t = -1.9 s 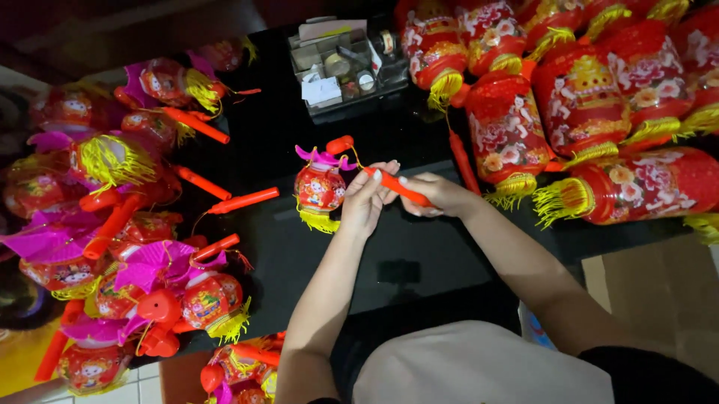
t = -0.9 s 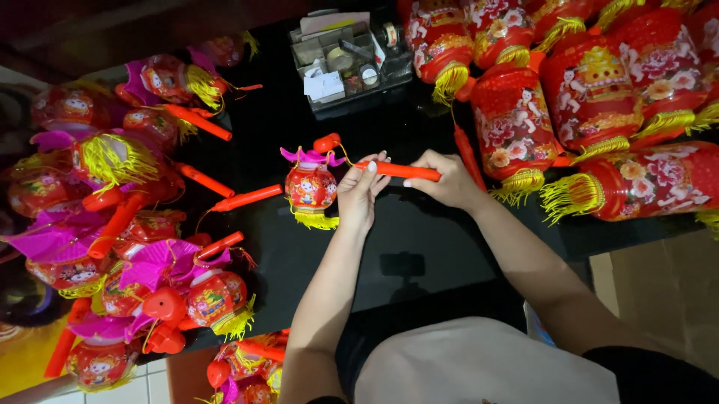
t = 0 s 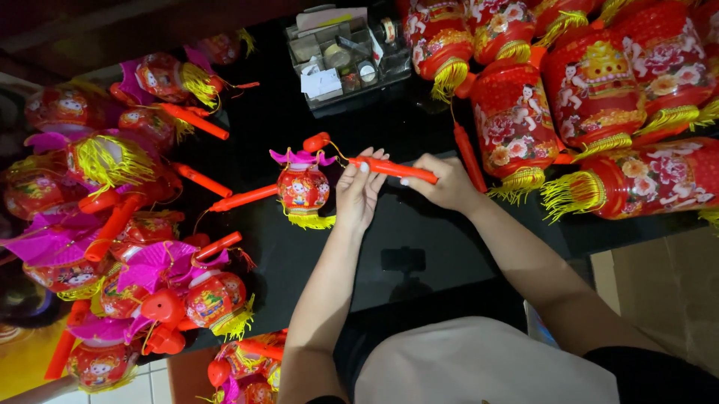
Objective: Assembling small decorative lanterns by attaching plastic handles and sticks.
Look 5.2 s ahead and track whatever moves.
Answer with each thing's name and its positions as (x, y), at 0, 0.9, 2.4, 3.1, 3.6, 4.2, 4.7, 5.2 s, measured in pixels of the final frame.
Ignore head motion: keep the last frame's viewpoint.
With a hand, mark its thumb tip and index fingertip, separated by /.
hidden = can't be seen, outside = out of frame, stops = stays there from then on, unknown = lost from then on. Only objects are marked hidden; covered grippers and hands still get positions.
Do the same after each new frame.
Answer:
red plastic handle tube: (400, 171) (401, 175) (394, 202) (412, 195) (421, 191) (402, 180) (407, 174) (420, 158)
blue and white battery: hidden hidden hidden (382, 178) (382, 183) (392, 185) (399, 180) (420, 168)
blue and white battery: hidden hidden hidden hidden (391, 185) (399, 190) (406, 186) (407, 175)
left hand: (367, 163)/(371, 150) (372, 166)/(371, 161) (346, 159)/(362, 156) (373, 162)/(387, 161) (375, 164)/(387, 161) (379, 163)/(390, 160) (381, 166)/(393, 158) (399, 171)/(401, 165)
right hand: (404, 179)/(413, 175) (405, 178)/(411, 175) (390, 209)/(390, 194) (403, 209)/(403, 186) (420, 206)/(414, 178) (387, 195)/(393, 168) (396, 189)/(394, 169) (413, 171)/(415, 143)

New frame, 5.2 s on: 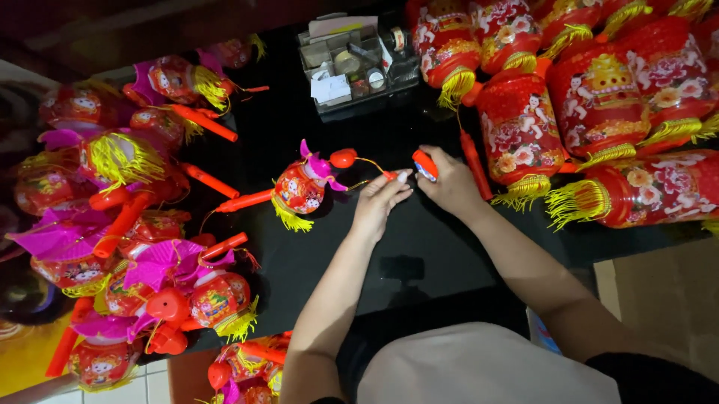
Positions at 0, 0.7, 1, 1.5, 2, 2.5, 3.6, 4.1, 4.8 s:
red plastic handle tube: (426, 164) (432, 183) (406, 187) (407, 188) (408, 183) (408, 183) (398, 178) (397, 180) (401, 185)
blue and white battery: (426, 174) (427, 155) stops
blue and white battery: (414, 180) (417, 165) stops
left hand: (406, 176)/(407, 170) (382, 167)/(392, 167) (371, 167)/(380, 171) (374, 168)/(379, 160) (377, 168)/(377, 160) (378, 170)/(378, 155) (377, 169)/(376, 153) (378, 172)/(376, 158) (381, 173)/(378, 161)
right hand: (418, 176)/(421, 150) (425, 189)/(429, 175) (405, 192)/(408, 193) (404, 189)/(410, 187) (406, 186)/(413, 178) (406, 185)/(416, 183) (408, 184)/(411, 193) (407, 186)/(401, 190) (401, 201)/(399, 182)

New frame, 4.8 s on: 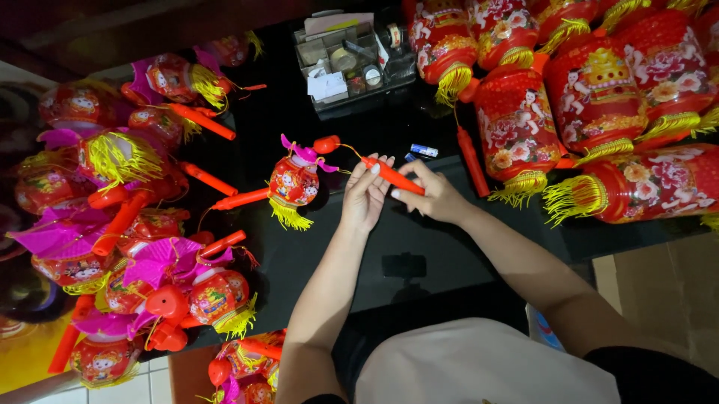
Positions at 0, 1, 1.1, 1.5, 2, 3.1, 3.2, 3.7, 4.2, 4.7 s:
small red lantern with pink roof and yellow tassel: (294, 181) (297, 180) (297, 179) (297, 180) (299, 179) (325, 182) (321, 179) (355, 219) (399, 245) (384, 284)
red plastic handle tube: (399, 180) (407, 189) (402, 182) (396, 180) (408, 190) (422, 194) (422, 197) (424, 208) (412, 195) hidden
left hand: (379, 168)/(375, 156) (384, 174)/(381, 160) (385, 173)/(381, 160) (385, 174)/(382, 161) (388, 175)/(388, 162) (353, 185)/(335, 152) (341, 190)/(317, 141) (335, 200)/(349, 201) (401, 256)/(377, 222) (394, 316)/(347, 280)
right hand: (399, 195)/(396, 176) (403, 188)/(395, 183) (400, 194)/(397, 176) (403, 184)/(395, 178) (406, 178)/(403, 203) (417, 182)/(400, 198) (417, 189)/(402, 200) (418, 190)/(409, 198) (433, 234)/(428, 212) (415, 250)/(415, 236)

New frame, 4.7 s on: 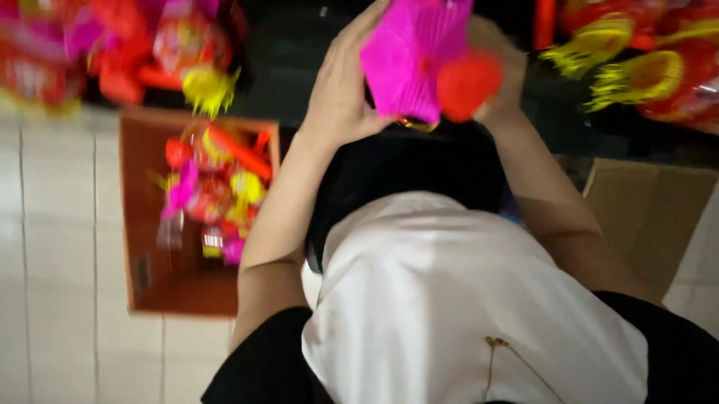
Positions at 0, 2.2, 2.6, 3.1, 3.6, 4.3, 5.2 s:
small red lantern with pink roof and yellow tassel: (418, 62) (317, 20) stops
left hand: (418, 100)/(384, 20) outside outside outside unknown
right hand: (456, 59)/(468, 35) outside outside outside outside outside outside

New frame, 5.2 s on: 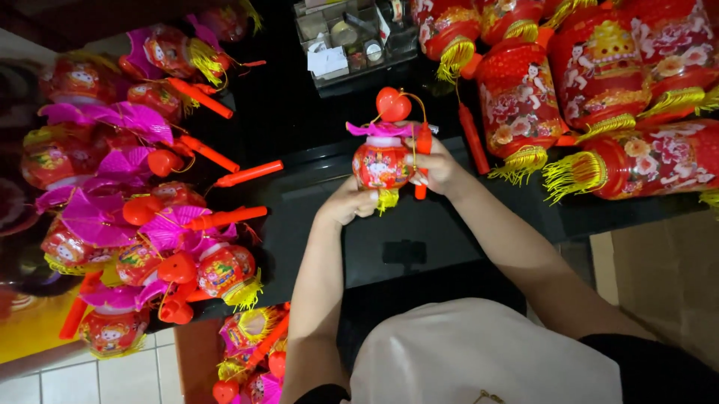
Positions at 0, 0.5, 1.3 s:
small red lantern with pink roof, tassel and handle: (383, 164) (383, 172) (360, 179)
left hand: (377, 197)/(382, 189) (373, 187)/(388, 170) (328, 171)/(373, 159)
right hand: (401, 158)/(395, 133) (404, 157)/(394, 134) (417, 152)/(401, 125)

